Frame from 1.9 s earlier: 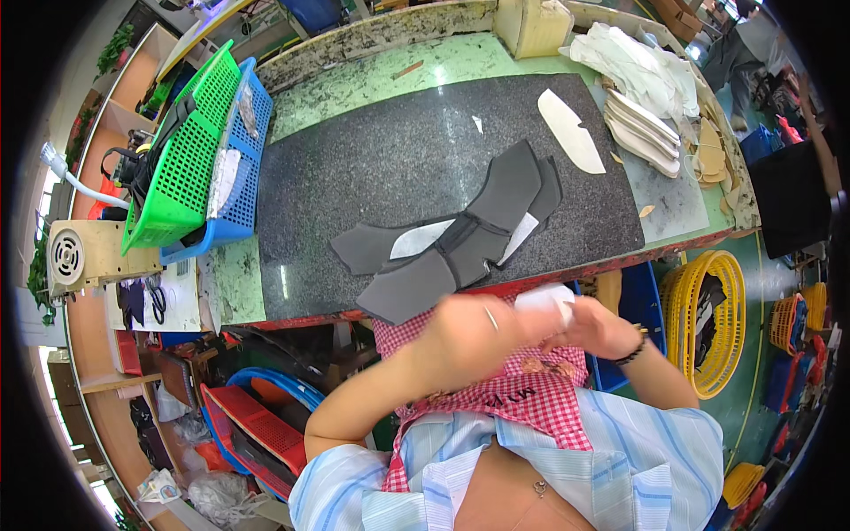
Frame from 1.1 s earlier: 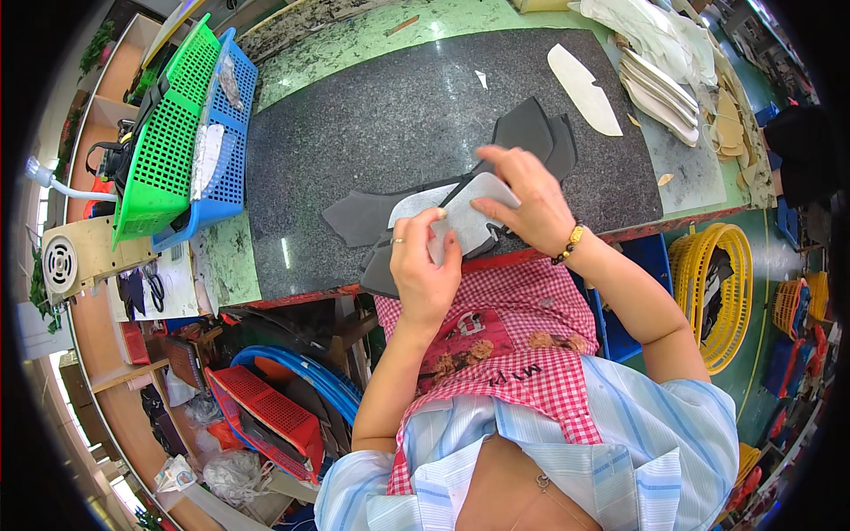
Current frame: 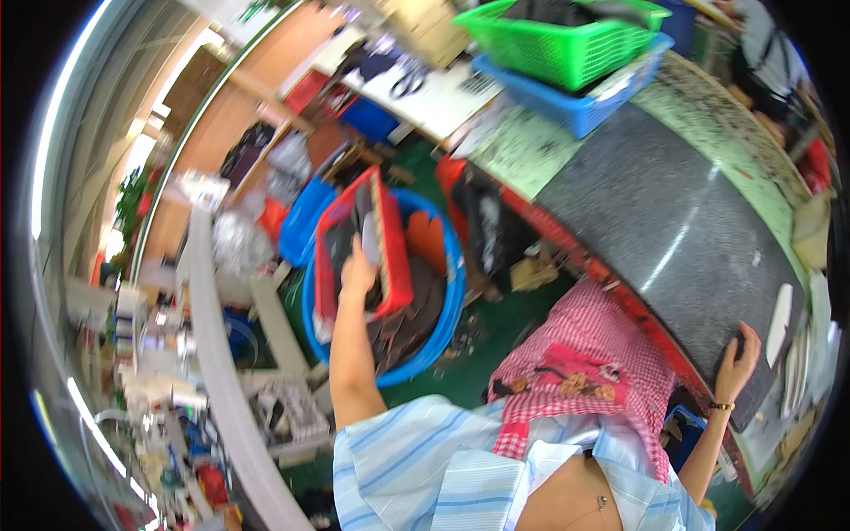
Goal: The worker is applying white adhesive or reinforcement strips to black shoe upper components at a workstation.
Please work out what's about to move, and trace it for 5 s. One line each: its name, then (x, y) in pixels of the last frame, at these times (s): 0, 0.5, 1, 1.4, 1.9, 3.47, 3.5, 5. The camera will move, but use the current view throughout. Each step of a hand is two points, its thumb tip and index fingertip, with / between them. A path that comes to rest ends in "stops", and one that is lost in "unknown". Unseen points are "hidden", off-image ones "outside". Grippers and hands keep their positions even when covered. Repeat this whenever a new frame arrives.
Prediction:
small stack of black shoe uppers with white strips: (351, 242) (355, 260) stops
green plastic basket: (564, 40) (567, 36) (574, 14) (724, 195) (759, 168) hidden hidden hidden
large pile of black shoe uppers: (558, 11) (562, 15) (580, 13) (721, 196) (767, 156) (747, 195) stops
left hand: (370, 263)/(357, 239) (504, 26)/(472, 26) (484, 27)/(475, 6) (661, 127)/(657, 95) (686, 45)/(688, 59) (688, 205)/(688, 169) (689, 195)/(684, 158) (697, 327)/(719, 276)
right hand: (738, 342)/(744, 326) (682, 136)/(679, 110) (695, 61)/(700, 22) (759, 319)/(780, 258) (818, 155)/(825, 177) unknown

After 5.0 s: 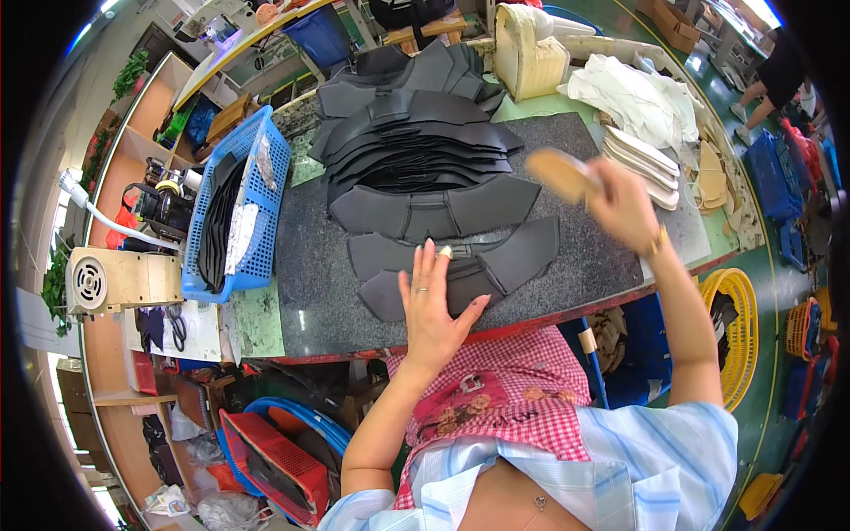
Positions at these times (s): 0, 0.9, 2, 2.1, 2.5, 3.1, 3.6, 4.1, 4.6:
white notched adhesive strip: (564, 177) (519, 291) (464, 317) (456, 292) (462, 284) (474, 300) (453, 326) stops
black shoe upper piece: (454, 251) (454, 251) (454, 251) (454, 251) (454, 251) (449, 251) (452, 241) (485, 289) (476, 293)
white notched adhesive strip: hidden hidden hidden hidden hidden hidden hidden (603, 151) (537, 256)
left hand: (481, 296)/(447, 246) (484, 325)/(466, 305) (456, 329)/(430, 286) (442, 304)/(418, 269) (447, 299)/(430, 270) (430, 260)/(428, 231) (422, 272)/(407, 243) (488, 334)/(490, 282) (479, 277)/(465, 245)
right hand: (594, 191)/(588, 177) (499, 318)/(497, 311) (497, 309)/(484, 277) (495, 275)/(492, 239) (497, 274)/(515, 226) (467, 372)/(440, 329) (645, 159)/(641, 137) (605, 146)/(609, 128) (544, 275)/(532, 263)

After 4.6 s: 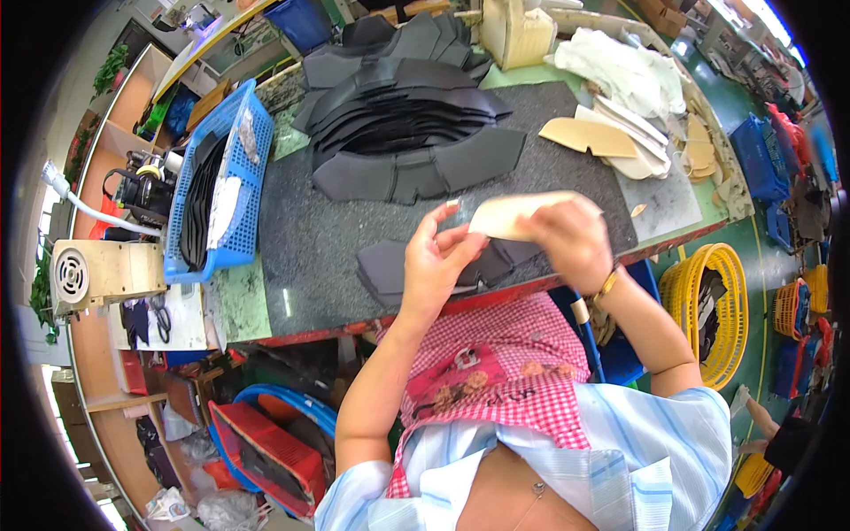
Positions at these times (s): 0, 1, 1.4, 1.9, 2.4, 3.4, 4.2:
white notched adhesive strip: (531, 215) (513, 279) (538, 325) (466, 257) (461, 257) hidden hidden
white notched adhesive strip: hidden hidden hidden hidden hidden (511, 225) (495, 232)
left hand: (473, 237)/(457, 207) (471, 279)/(460, 251) (560, 365)/(555, 281) (453, 263)/(432, 229) (403, 216)/(393, 185) (471, 257)/(468, 235) (475, 252)/(445, 218)
right hand: (540, 235)/(527, 222) (558, 290)/(556, 300) (542, 356)/(535, 301) (498, 244)/(497, 211) (486, 291)/(479, 237) (492, 252)/(489, 238) (494, 245)/(488, 238)

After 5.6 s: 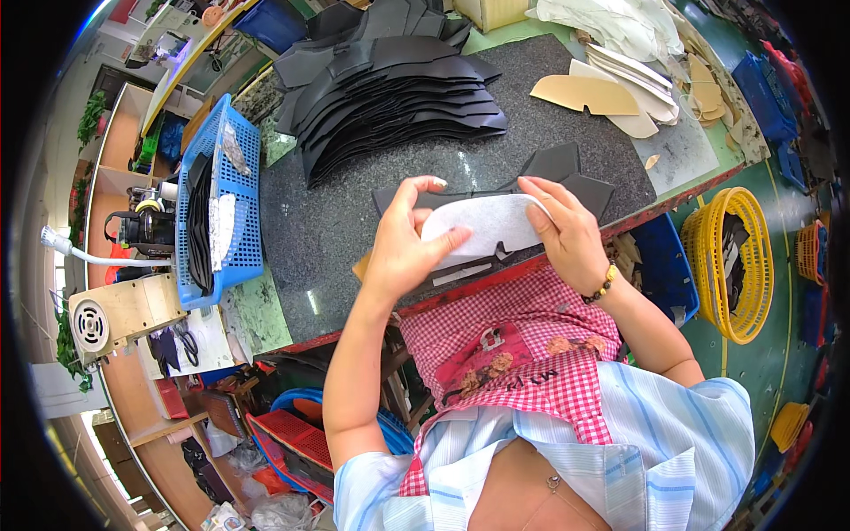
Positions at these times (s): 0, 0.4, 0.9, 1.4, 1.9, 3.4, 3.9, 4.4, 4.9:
large pile of black shoe uppers: (392, 93) (392, 93) (392, 93) (361, 60) (364, 57) (377, 75) stops
white notched adhesive strip: hidden hidden hidden hidden hidden (519, 200) (573, 310) (494, 289) (461, 220)
black shoe upper piece: hidden hidden hidden hidden (391, 100) (398, 122) stops
left hand: (469, 233)/(440, 187) (464, 228)/(447, 187) (413, 276)/(382, 216) (342, 118)/(344, 67) (403, 147)/(393, 80) (496, 230)/(477, 192) (556, 331)/(545, 262) (472, 295)/(441, 255) (441, 240)/(405, 203)
right hand: (532, 209)/(526, 183) (530, 212)/(547, 157) (483, 223)/(458, 146) (427, 120)/(385, 61) (447, 72)/(424, 28) (524, 245)/(519, 246) (571, 362)/(553, 278) (545, 285)/(562, 266) (505, 213)/(503, 207)

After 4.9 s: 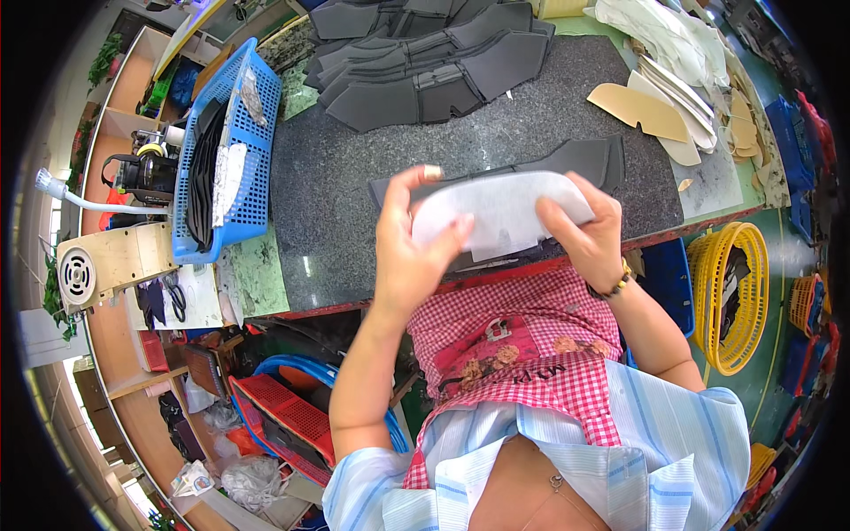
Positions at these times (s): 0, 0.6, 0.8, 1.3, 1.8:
white notched adhesive strip: (502, 208) (503, 197) (494, 202) (533, 236) (533, 236)
black shoe upper piece: (442, 93) (442, 93) (442, 93) (493, 201) (489, 203)
tan-backed notched adhesive strip: hidden hidden hidden (621, 90) (563, 168)
left hand: (474, 225)/(439, 179) (466, 208)/(448, 172) (427, 129)/(422, 86) (473, 231)/(484, 183) (514, 222)/(502, 177)
right hand: (544, 208)/(541, 201) (489, 286)/(482, 192) (499, 273)/(487, 215) (633, 113)/(631, 111) (526, 214)/(521, 200)

